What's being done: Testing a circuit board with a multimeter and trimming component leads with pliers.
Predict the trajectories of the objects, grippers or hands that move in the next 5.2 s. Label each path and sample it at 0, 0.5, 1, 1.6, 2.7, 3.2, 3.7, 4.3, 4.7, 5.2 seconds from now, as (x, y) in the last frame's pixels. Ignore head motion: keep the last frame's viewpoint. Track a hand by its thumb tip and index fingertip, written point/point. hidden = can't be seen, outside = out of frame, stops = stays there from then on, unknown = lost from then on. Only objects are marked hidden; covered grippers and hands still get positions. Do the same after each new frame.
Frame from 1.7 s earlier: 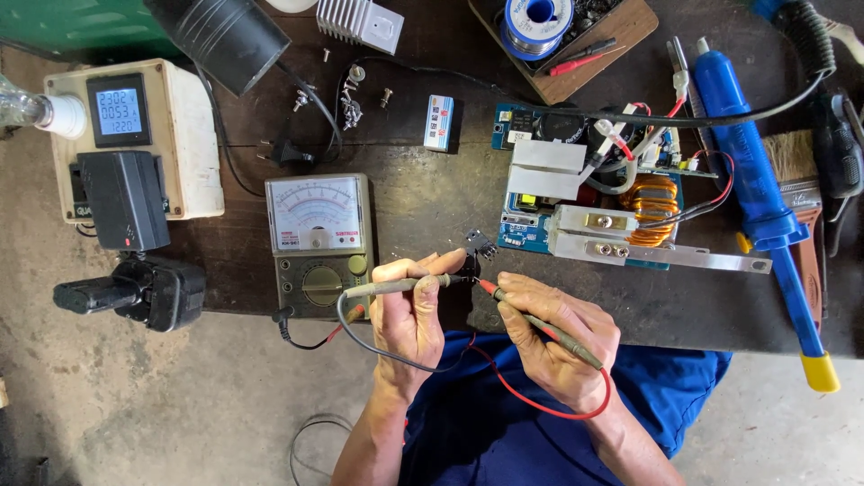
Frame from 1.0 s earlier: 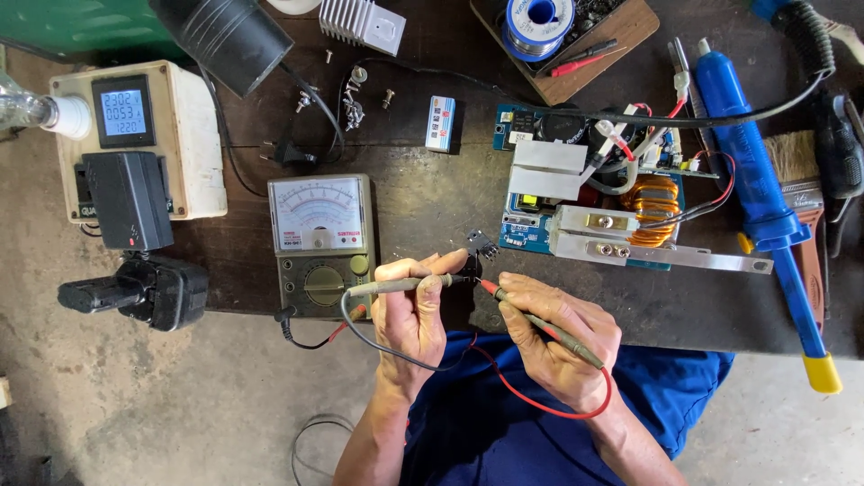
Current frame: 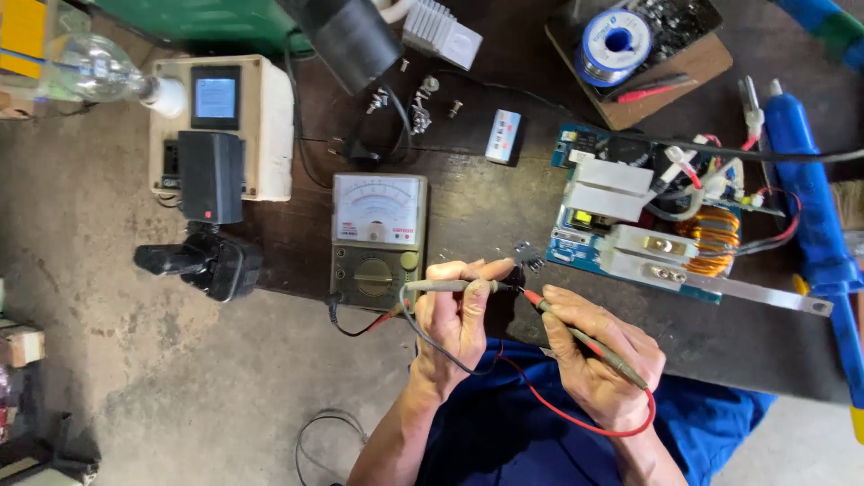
red-tipped multimeter probe: (583, 339) (581, 342) (591, 345) (583, 348) (582, 352) (596, 376) (625, 409) (787, 400) (767, 386) (795, 400)
gray multimeter probe with black lead: (456, 286) (457, 302) (471, 302) (467, 300) (470, 302) (560, 379) (608, 413) (755, 395) (738, 367) (774, 389)
analog multimeter: (378, 243) (378, 243) (378, 243) (378, 243) (378, 243) (378, 243) (378, 243) (390, 260) (403, 282) (409, 284)
left hand: (479, 284)/(493, 265) (481, 298)/(482, 285) (496, 301)/(496, 284) (495, 298)/(493, 282) (496, 296)/(496, 280) (559, 396)/(562, 385) (432, 323)/(325, 277) (434, 318)/(352, 290) (463, 339)/(364, 307) (669, 297)/(697, 239)
right hand: (548, 314)/(555, 313) (545, 314)/(554, 310) (555, 318)/(563, 317) (545, 321)/(552, 317) (545, 325)/(552, 323) (579, 385)/(573, 353) (585, 401)/(598, 398) (740, 365)/(770, 372) (727, 353)/(764, 355) (742, 362)/(778, 369)

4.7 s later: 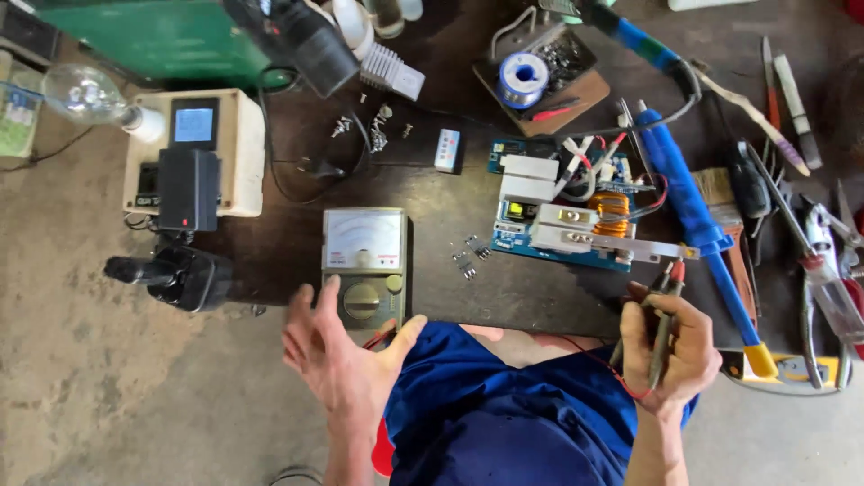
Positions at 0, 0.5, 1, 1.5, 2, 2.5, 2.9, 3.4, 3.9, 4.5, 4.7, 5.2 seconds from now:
red-tipped multimeter probe: (664, 324) (682, 328) (715, 337) (734, 346) (750, 350) (736, 349) (718, 337) (727, 353) (776, 397) (733, 424) (737, 411) (798, 306)
gray multimeter probe with black lead: (643, 313) (667, 322) (699, 332) (715, 338) (726, 339) (710, 331) (694, 318) (699, 339) (743, 384) (655, 409) (623, 396) (596, 299)
blue circuit board with heatsinks and coil: (563, 204) (568, 200) (595, 206) (592, 212) (593, 217) (623, 236) (614, 223) (602, 250) stops
left hand: (420, 314)/(331, 284) (579, 256)/(585, 200) (603, 244)/(596, 193) (550, 243)/(581, 225) (563, 252)/(606, 237) (588, 272)/(626, 260) (593, 270)/(625, 257) (599, 314)/(580, 306) (574, 304)/(554, 297) (627, 417)/(620, 407) (604, 404)/(623, 412) (625, 289)/(623, 269)
right hand: (633, 304)/(658, 300) (643, 307)/(666, 304) (675, 316)/(701, 316) (693, 326)/(724, 323) (709, 331)/(748, 329) (693, 332)/(734, 333) (679, 317)/(710, 315) (691, 340)/(714, 334) (737, 377)/(765, 383) (704, 431)/(717, 416) (731, 438)/(715, 400) (768, 286)/(737, 274)

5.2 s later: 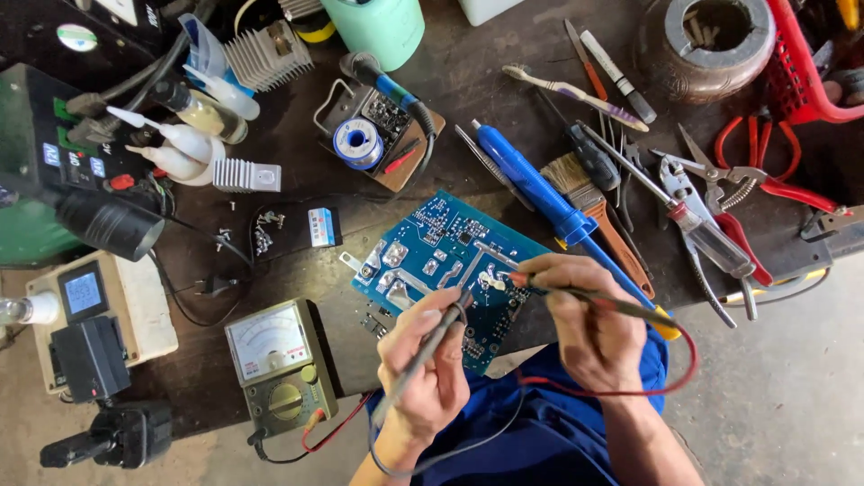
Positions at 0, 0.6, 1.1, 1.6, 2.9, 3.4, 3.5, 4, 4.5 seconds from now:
red-tipped multimeter probe: (594, 300) (575, 291) (576, 288) (580, 287) (593, 278) (582, 281) (581, 281) (578, 294) (581, 291)
gray multimeter probe with black lead: (423, 354) (439, 363) (435, 365) (443, 364) (447, 370) (452, 357) stops
left hand: (453, 330)/(436, 318) (469, 329)/(463, 315) (471, 326)/(464, 313) (476, 326)/(469, 312) (469, 326)/(470, 312) (477, 322)/(478, 311) (479, 322)/(479, 311) stops
right hand: (563, 291)/(543, 283) (543, 289)/(541, 278) (545, 285)/(540, 276) (542, 278)/(543, 275) (527, 270)/(543, 270) (527, 276)/(542, 272) (528, 275)/(544, 272) (529, 285)/(538, 283) (526, 282)/(546, 280)

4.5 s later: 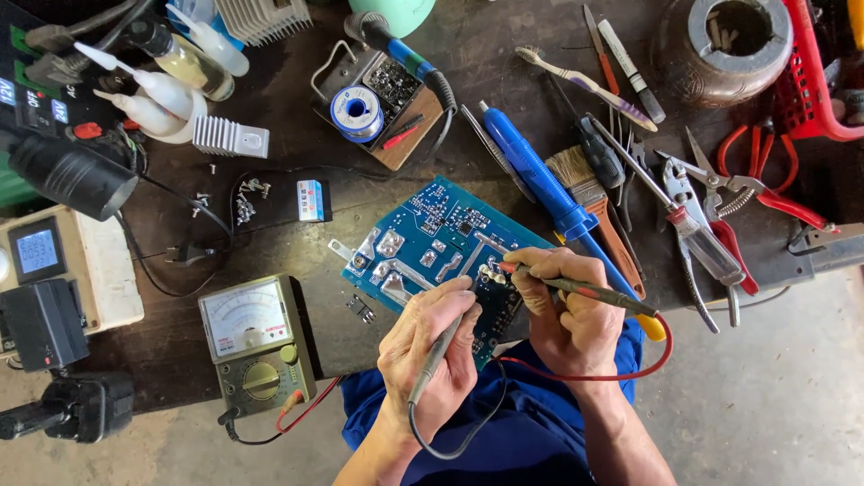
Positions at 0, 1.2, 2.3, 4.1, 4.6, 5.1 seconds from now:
red-tipped multimeter probe: (576, 288) (576, 288) (578, 289) (583, 310) (570, 323) (575, 327)
gray multimeter probe with black lead: (439, 348) (433, 348) (436, 343) hidden (424, 392) (441, 368)
right hand: (520, 274)/(541, 273) (521, 274)/(541, 271) (523, 274)/(541, 275) (528, 292)/(540, 289) (515, 308)/(536, 306) (517, 309)/(532, 306)

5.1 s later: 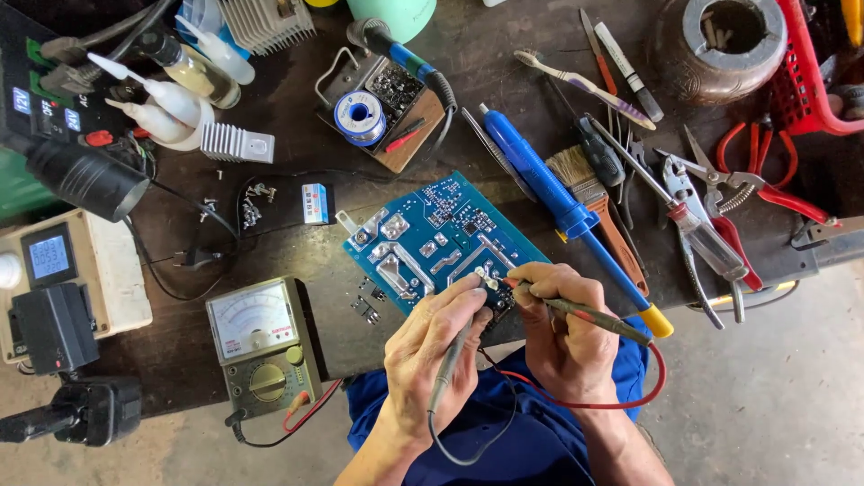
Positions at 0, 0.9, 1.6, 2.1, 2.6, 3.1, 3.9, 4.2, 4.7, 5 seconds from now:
red-tipped multimeter probe: (583, 312) (579, 312) (579, 308) (582, 310) (561, 302) (549, 300) (541, 284) (540, 284) (541, 283) (548, 285)
gray multimeter probe with black lead: (452, 355) (453, 343) (451, 344) (446, 357) outside (270, 428) (288, 395) stops
analog multimeter: (262, 350) (262, 350) (262, 350) (262, 350) (262, 350) (279, 335) (284, 334) stops
left hand: (485, 319)/(484, 296) (490, 309)/(486, 288) (487, 303)/(486, 287) (475, 312)/(481, 294) (205, 467)/(249, 452) (273, 384)/(264, 374) (260, 398)/(283, 378) (256, 400)/(285, 383) (255, 404)/(276, 388) (260, 405)/(279, 390)
right hand: (526, 296)/(540, 293) (524, 294)/(540, 292) (526, 293)/(543, 290) (528, 296)/(523, 293) (533, 281)/(548, 298) (527, 281)/(543, 287) (534, 277)/(535, 258) (534, 278)/(538, 253) (534, 276)/(537, 261) (538, 276)/(545, 272)

